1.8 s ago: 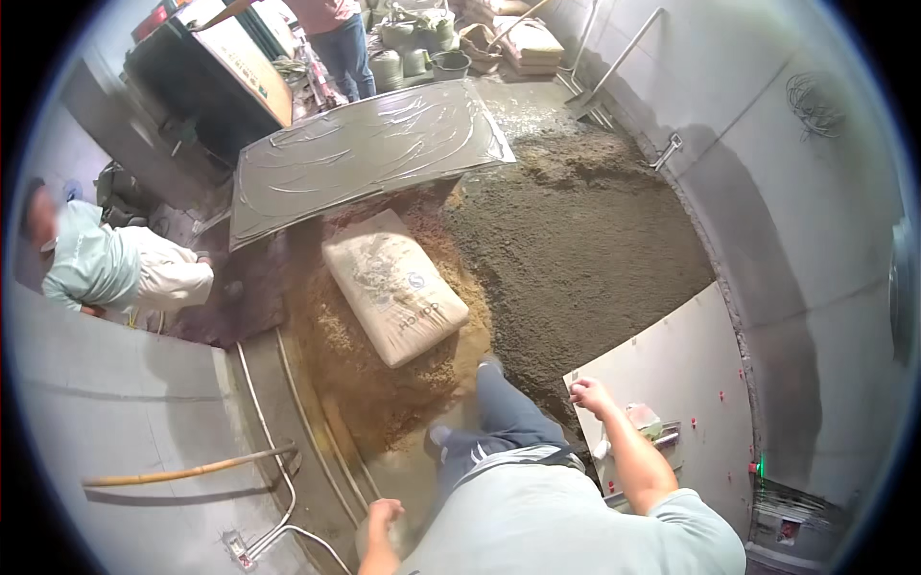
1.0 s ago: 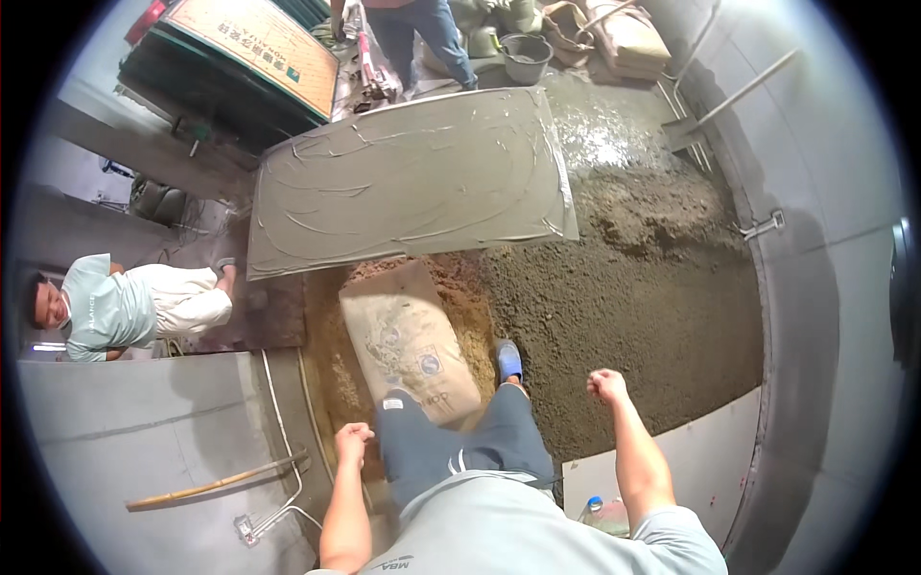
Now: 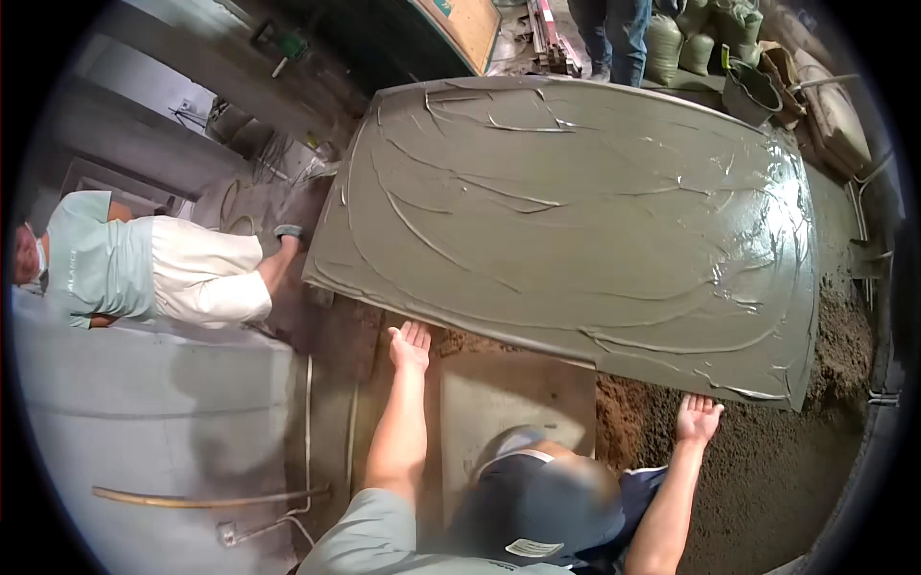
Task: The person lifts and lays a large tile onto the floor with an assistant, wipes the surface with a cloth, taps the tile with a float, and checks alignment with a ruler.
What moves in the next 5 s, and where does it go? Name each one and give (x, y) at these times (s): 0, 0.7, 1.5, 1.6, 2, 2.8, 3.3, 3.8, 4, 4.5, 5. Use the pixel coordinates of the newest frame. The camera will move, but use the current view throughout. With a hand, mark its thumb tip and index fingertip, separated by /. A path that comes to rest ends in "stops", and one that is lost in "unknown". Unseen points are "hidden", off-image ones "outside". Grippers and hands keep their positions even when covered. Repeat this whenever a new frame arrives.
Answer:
large light-grey floor tile: (554, 223) (570, 212) (587, 281) (594, 296) (576, 332) (599, 373) (601, 355) (671, 361) (683, 340) (683, 223) (691, 177)
left hand: (389, 328)/(408, 323) (395, 308)/(414, 299) (398, 399)/(414, 386) (395, 413)/(412, 400) (365, 438)/(381, 427) (275, 431)/(297, 426) (236, 405)/(258, 407) (187, 334)/(210, 341) (173, 303)/(194, 315) (162, 188)/(166, 196) (167, 148)/(171, 128)
right hand: (723, 406)/(708, 386) (722, 386)/(719, 373) (726, 444)/(714, 427) (722, 455)/(708, 443) (689, 519)/(679, 505) outside/(681, 567) outside/(725, 573) unknown

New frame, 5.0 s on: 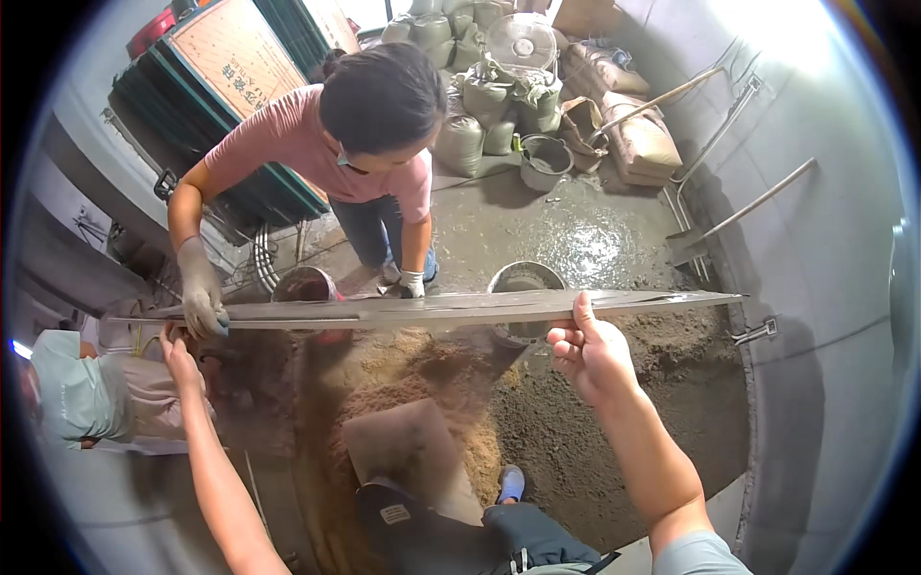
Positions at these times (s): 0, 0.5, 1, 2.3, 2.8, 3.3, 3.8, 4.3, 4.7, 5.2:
large light-grey floor tile: (424, 309) (420, 317) (434, 284) (376, 170) (377, 156) (371, 151) (371, 152) (412, 147) (424, 149) (440, 240)
left hand: (179, 332)/(169, 315) (176, 337)/(168, 319) (195, 325)/(192, 323) (369, 188)/(348, 139) (336, 164)/(328, 126) (336, 153)/(332, 112) (339, 149)/(333, 110) (344, 134)/(339, 97) (337, 145)/(334, 125) (327, 319)/(340, 335)
right hand: (588, 296)/(558, 318) (579, 305)/(559, 320) (564, 239)/(538, 264) (567, 147)/(555, 173) (558, 128)/(550, 146) (547, 119)/(540, 140) (549, 129)/(537, 151) (508, 270)/(503, 277) (468, 349)/(470, 352) (480, 313)/(474, 319)

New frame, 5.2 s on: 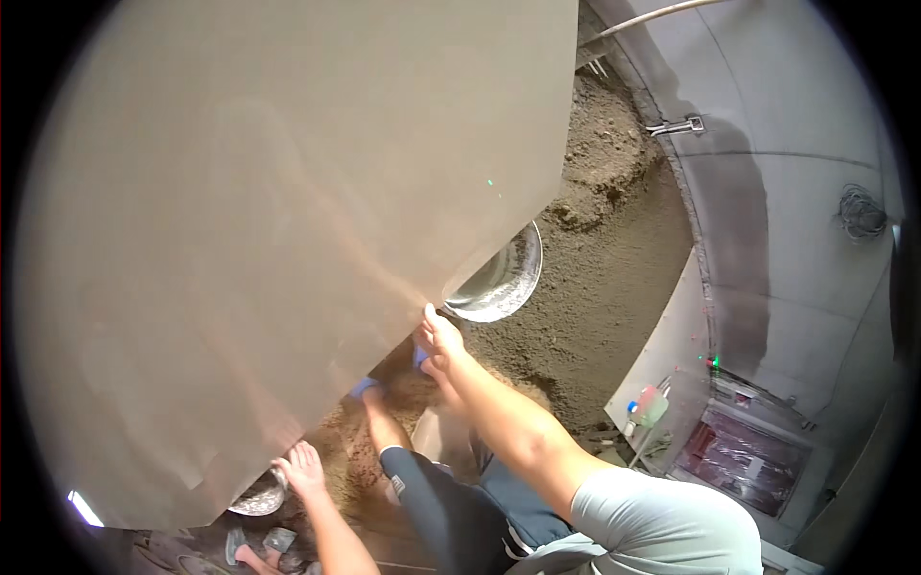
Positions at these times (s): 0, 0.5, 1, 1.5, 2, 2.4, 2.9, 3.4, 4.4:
large light-grey floor tile: (281, 230) (305, 202) (229, 248) (310, 191) (416, 211) (535, 223) (613, 259) (702, 316) (705, 374)
left hand: (272, 458)/(292, 443) (264, 451)/(268, 442) (296, 448)/(296, 440) (291, 474)/(292, 465) (369, 543)/(338, 531) (442, 545)/(421, 543) (469, 536)/(451, 534) (581, 508)/(565, 509) (591, 526)/(583, 525)
right hand: (429, 304)/(424, 315) (415, 307)/(407, 307) (447, 303)/(434, 307) (444, 321)/(433, 325) (525, 368)/(501, 384) (619, 382)/(583, 399) (670, 385)/(631, 398) (690, 380)/(658, 388) (702, 409)/(682, 409)

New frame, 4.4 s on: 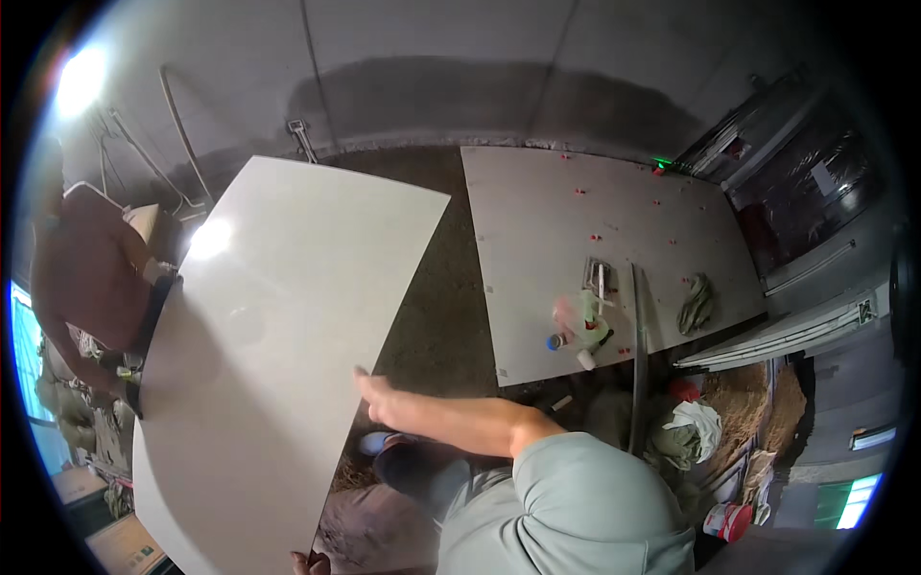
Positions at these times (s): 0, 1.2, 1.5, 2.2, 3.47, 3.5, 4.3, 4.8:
large light-grey floor tile: (266, 359) (384, 238) (411, 194) (393, 221) (413, 217) stops
left hand: (300, 549)/(308, 549) (441, 438)/(455, 448) (476, 351)/(482, 364) (472, 369)/(480, 371) (494, 285)/(474, 298) (494, 287)/(473, 300) (490, 300)/(475, 312) (491, 283)/(474, 297)
right hand: (354, 366)/(358, 381) (462, 253)/(465, 275) (468, 221)/(472, 242) (469, 201)/(473, 218) (462, 209)/(464, 216) stops

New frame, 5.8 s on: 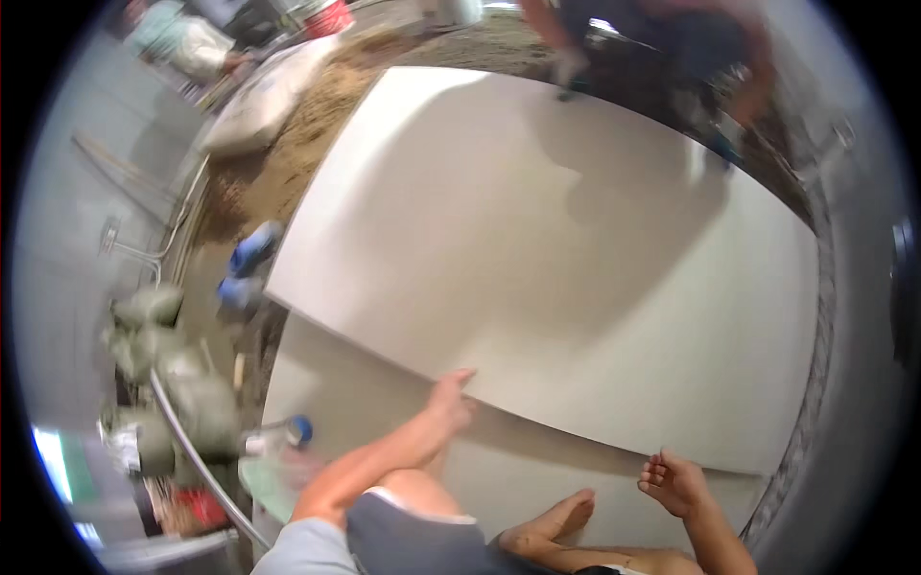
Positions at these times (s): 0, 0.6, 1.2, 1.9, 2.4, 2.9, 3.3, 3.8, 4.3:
large light-grey floor tile: (554, 259) (503, 253) (507, 255) (480, 252) (472, 254) (487, 262) (473, 258) (454, 264) (454, 264)
left hand: (467, 370)/(470, 373) (487, 391)/(484, 398) (458, 393)/(473, 397) (310, 267)/(308, 273) (315, 267)/(315, 275) (317, 277)/(311, 281) (316, 275)/(305, 278) (361, 318)/(396, 307) (373, 412)/(365, 395)
right hand: (667, 447)/(654, 462) (585, 414)/(562, 416) (596, 408)/(579, 409) (594, 404)/(573, 413) (614, 405)/(610, 422) (659, 386)/(652, 399) (652, 327)/(651, 341) (690, 360)/(690, 372) (623, 331)/(632, 342)

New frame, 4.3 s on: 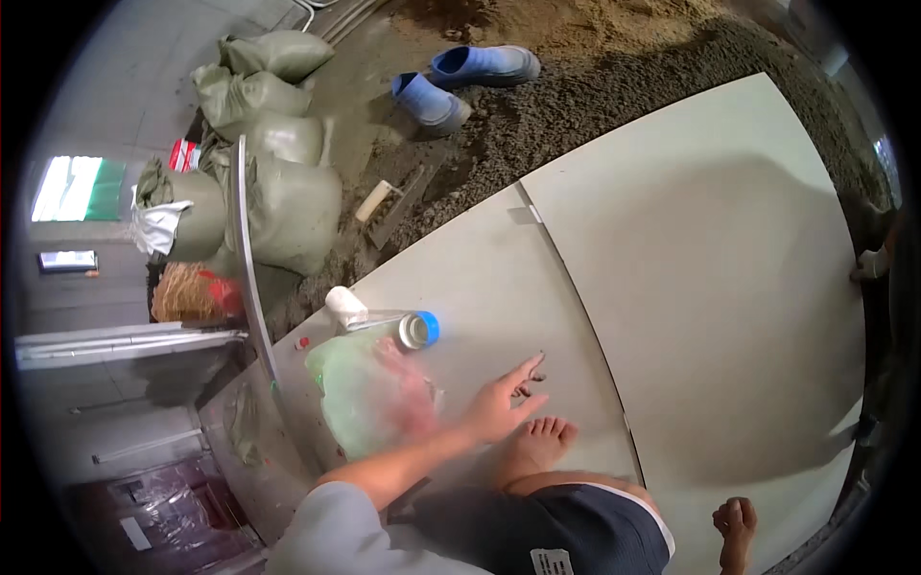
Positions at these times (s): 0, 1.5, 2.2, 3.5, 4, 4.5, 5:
white cloth rag: hidden hidden (428, 356) (436, 223) (542, 270) (650, 312) (639, 301)
left hand: (539, 399)/(536, 365) (417, 380)/(409, 356) (376, 374)/(371, 343) (454, 241)/(456, 224) (496, 229)/(540, 227) (624, 393)/(633, 311) (629, 366)/(629, 260)
right hand: (736, 498)/(729, 503) (700, 507)/(696, 505) (650, 392)/(656, 365) (670, 417)/(675, 408) (588, 280)/(557, 258) (658, 294)/(644, 294) (668, 286)/(649, 282)

